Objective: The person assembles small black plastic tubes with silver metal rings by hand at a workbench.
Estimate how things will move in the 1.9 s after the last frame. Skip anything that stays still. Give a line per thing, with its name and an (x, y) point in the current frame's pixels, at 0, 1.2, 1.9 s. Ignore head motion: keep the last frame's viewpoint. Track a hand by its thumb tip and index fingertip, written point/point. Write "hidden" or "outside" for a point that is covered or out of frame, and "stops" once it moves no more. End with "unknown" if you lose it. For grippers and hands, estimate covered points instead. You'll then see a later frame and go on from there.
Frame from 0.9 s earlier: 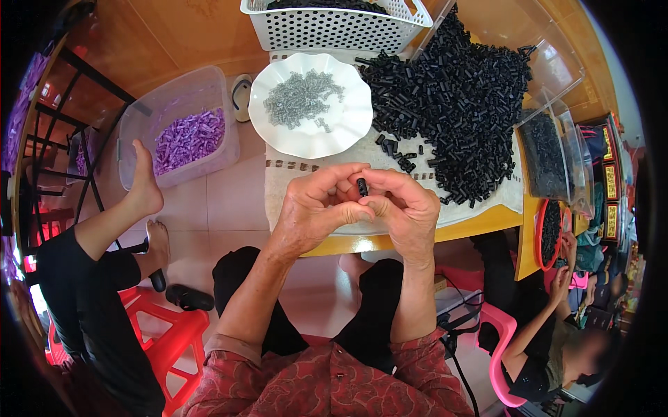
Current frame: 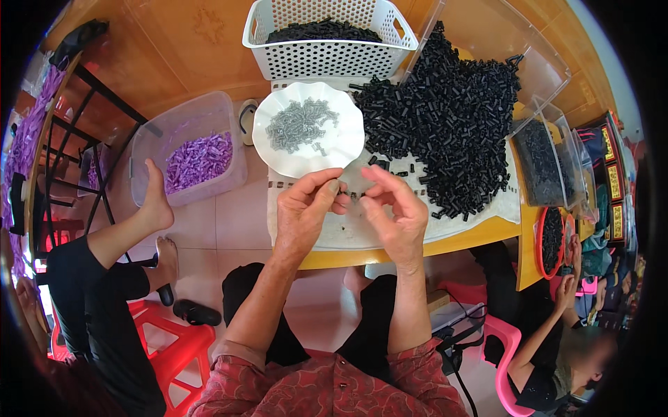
left hand: (336, 186)/(340, 170) (329, 90)/(328, 82) (327, 180)/(331, 168)
right hand: (365, 201)/(370, 171) (432, 178)/(435, 170) (399, 190)/(406, 182)

